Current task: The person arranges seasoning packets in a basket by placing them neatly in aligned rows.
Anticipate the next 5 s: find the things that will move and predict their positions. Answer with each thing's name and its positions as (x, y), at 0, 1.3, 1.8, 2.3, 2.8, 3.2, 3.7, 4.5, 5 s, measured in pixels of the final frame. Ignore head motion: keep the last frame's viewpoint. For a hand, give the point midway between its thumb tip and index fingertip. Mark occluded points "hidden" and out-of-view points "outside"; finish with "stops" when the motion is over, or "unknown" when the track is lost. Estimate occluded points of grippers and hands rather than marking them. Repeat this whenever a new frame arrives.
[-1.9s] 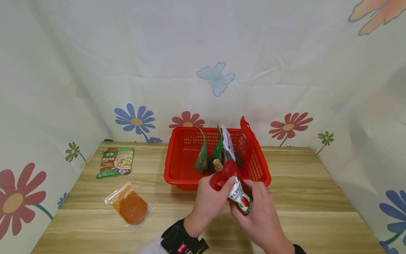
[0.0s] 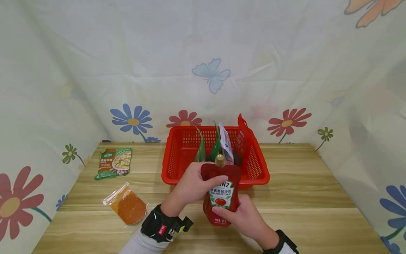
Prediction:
red Heinz ketchup pouch: (221, 193) (215, 163) (207, 156) (200, 177) (191, 157) (188, 147) (188, 150) (188, 155) (188, 156)
left hand: (229, 171) (222, 167) (215, 170) (204, 163) (195, 139) (193, 131) (193, 133) (196, 142) (195, 148)
right hand: (217, 195) (210, 176) (210, 186) (235, 181) (241, 182) stops

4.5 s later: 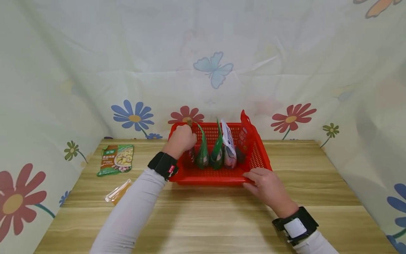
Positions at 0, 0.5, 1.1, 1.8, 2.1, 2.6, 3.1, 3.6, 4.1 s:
green and brown seasoning packet: (117, 159) (117, 159) (117, 159) (117, 159) (117, 159) (120, 158) (121, 161) (122, 157) (130, 149)
left hand: (198, 139) (197, 145) (173, 133) (115, 150) (116, 153) (119, 156) (119, 158) (121, 151) (132, 140)

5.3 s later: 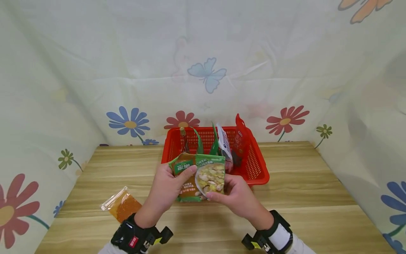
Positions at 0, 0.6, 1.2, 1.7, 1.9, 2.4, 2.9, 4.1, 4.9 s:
green and brown seasoning packet: (198, 177) (210, 174) (217, 162) (211, 158) (210, 158) (202, 158) (191, 171) (175, 148) (177, 153)
left hand: (199, 162) (203, 157) (208, 158) (222, 158) (222, 159) (209, 164) (195, 167) (185, 136) (198, 136)
right hand: (209, 184) (213, 179) (219, 167) (211, 173) (208, 178) (200, 177) (223, 183) (238, 183) (238, 182)

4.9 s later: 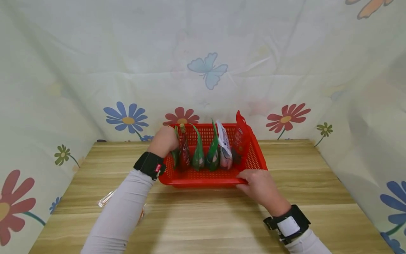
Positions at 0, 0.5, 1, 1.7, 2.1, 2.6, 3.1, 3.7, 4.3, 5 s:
clear packet of orange seasoning: (108, 199) (108, 199) (108, 199) (108, 199) (125, 207) (125, 207) (125, 208) (143, 207) (170, 205) (194, 202)
left hand: (197, 133) (191, 142) (177, 151) (143, 177) (129, 189) (125, 195) (128, 198) (145, 194) (173, 196) (198, 191)
right hand: (237, 180) (237, 180) (237, 180) (237, 180) (237, 180) (237, 180) (237, 180) (234, 184) (206, 186) (192, 204)

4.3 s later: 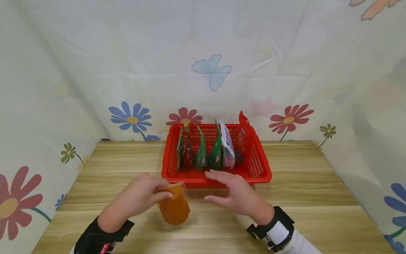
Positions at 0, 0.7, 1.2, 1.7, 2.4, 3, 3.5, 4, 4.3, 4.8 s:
clear packet of orange seasoning: (173, 203) (197, 200) (206, 184) (204, 170) (200, 164) (176, 151) (168, 135) (174, 131) (175, 131) (178, 135)
left hand: (176, 194) (201, 190) (190, 167) (207, 168) (208, 169) (176, 143) (165, 125) (178, 131) (179, 133) (185, 137)
right hand: (208, 185) (194, 203) (203, 190) (206, 184) (198, 186) (228, 182) (243, 181) stops

